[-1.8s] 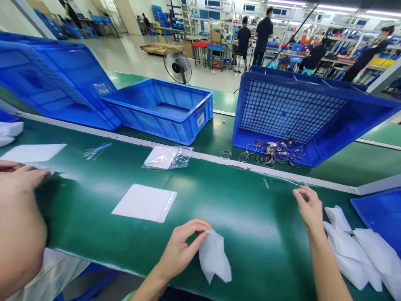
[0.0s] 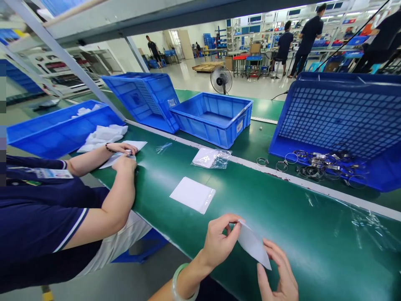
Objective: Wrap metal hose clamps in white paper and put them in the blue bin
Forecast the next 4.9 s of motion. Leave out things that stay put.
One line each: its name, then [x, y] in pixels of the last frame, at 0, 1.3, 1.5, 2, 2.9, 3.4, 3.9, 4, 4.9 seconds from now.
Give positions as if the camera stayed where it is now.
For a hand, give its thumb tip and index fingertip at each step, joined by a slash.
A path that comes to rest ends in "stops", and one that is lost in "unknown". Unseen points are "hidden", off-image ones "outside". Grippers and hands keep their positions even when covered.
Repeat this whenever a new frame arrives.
white paper wrapper: [254, 244] [253, 242] [246, 245] [257, 243] [246, 247] [255, 230] [251, 225] [250, 218] [252, 219]
left hand: [238, 223]/[244, 224] [237, 222]/[240, 225] [237, 222]/[241, 226] [240, 228]/[243, 232] [241, 225]/[241, 229] [239, 223]/[242, 225] [233, 215]/[235, 217] [234, 207]/[235, 209] [242, 214]/[240, 221]
right hand: [263, 263]/[263, 249] [270, 253]/[267, 250] [257, 271]/[261, 252] [274, 255]/[271, 254] [242, 261]/[257, 224] [265, 238]/[261, 228] [266, 226]/[262, 223] [267, 215]/[261, 213] [266, 222]/[262, 227]

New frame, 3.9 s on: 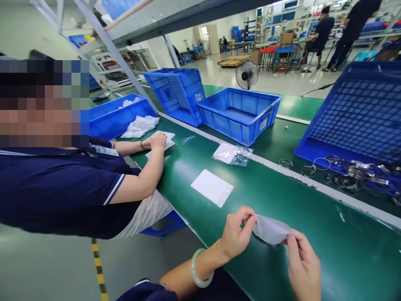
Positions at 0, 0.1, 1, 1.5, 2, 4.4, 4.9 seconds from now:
white paper wrapper: [272, 230] [271, 222] [271, 223] [271, 226] [272, 226] hidden hidden
left hand: [254, 216]/[255, 218] [256, 207]/[256, 210] [261, 216]/[258, 222] [262, 212]/[256, 221] [262, 209]/[257, 217] [259, 233]/[261, 210] [261, 236]/[263, 211]
right hand: [289, 234]/[283, 230] [291, 223]/[283, 219] [286, 230]/[281, 234] [284, 227]/[282, 239] [285, 226]/[286, 242] unknown

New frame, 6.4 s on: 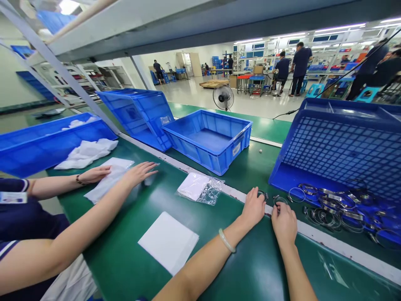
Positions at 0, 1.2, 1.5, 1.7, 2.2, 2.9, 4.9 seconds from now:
metal hose clamp: [262, 196] [238, 268] [244, 272] [251, 276] [244, 271] [244, 269] [246, 260]
metal hose clamp: [280, 202] [252, 273] [251, 273] [258, 275] [276, 275] [256, 272] [245, 266]
left hand: [264, 204]/[265, 203] [238, 250]/[234, 268] [242, 252]/[245, 270] [255, 273]/[257, 272] [248, 266]/[255, 257] [255, 276]/[252, 264] [261, 281]/[253, 255]
right hand: [277, 208]/[275, 205] [248, 290]/[250, 283] [245, 295]/[243, 292] [248, 294]/[244, 289] [282, 283]/[274, 283] [265, 283]/[267, 270] unknown

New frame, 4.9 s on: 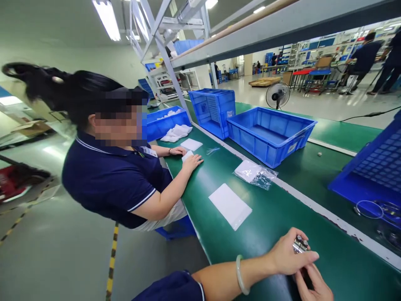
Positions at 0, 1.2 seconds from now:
metal hose clamp: [301, 242] [312, 255]
metal hose clamp: [299, 248] [309, 262]
left hand: [320, 264]/[309, 243] [316, 281]/[319, 250]

